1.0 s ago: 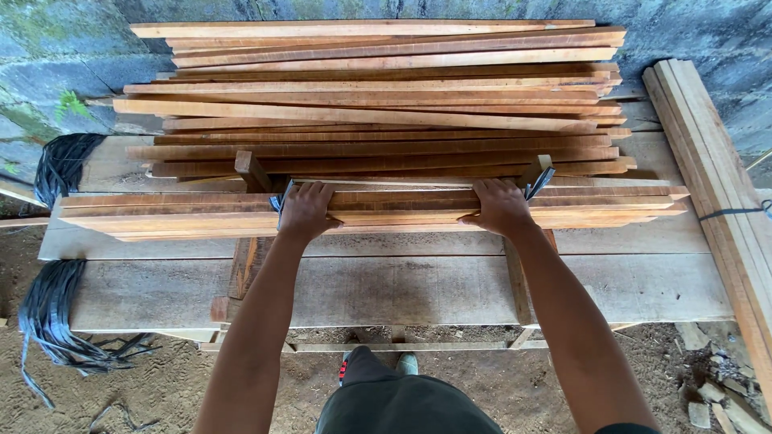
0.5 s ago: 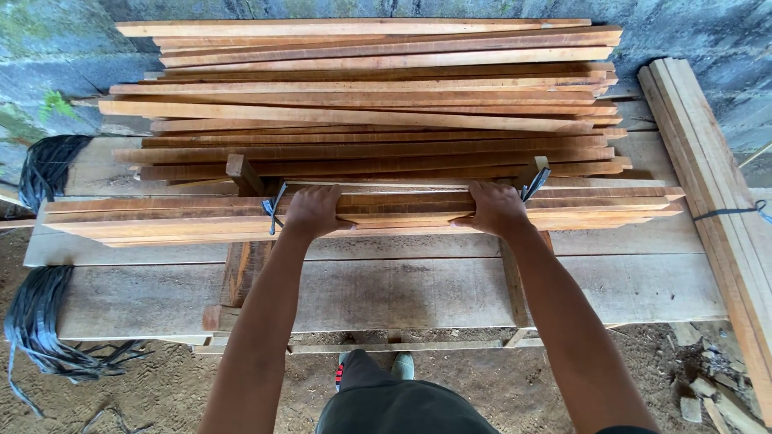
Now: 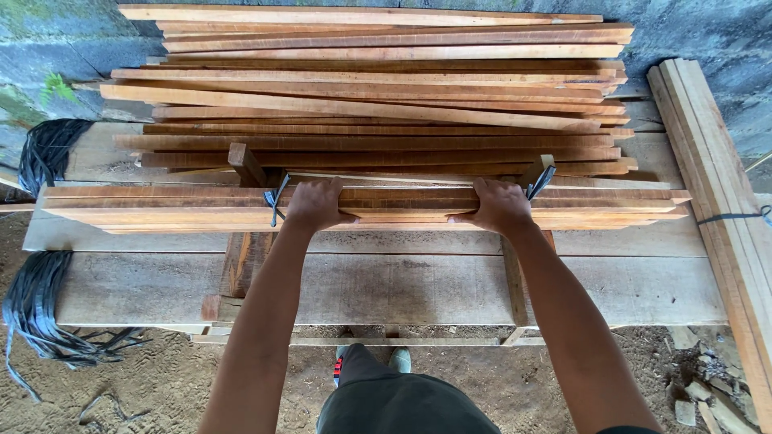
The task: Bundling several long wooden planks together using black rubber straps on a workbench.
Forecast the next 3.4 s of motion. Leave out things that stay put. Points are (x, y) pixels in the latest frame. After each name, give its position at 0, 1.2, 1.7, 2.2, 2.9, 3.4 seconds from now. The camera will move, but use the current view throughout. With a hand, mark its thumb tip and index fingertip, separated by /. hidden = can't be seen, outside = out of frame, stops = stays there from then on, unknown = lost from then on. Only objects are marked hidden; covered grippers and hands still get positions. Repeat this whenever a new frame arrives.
bundle of wooden planks tied with two black straps: (368, 207) (367, 239) (372, 227) stops
left hand: (353, 223)/(333, 194) (352, 250)/(337, 215) (338, 230)/(333, 206) (338, 230)/(335, 204) (336, 224)/(333, 203) (340, 234)/(332, 211)
right hand: (452, 222)/(479, 196) (453, 243)/(477, 213) (447, 231)/(462, 203) (451, 227)/(461, 203) stops

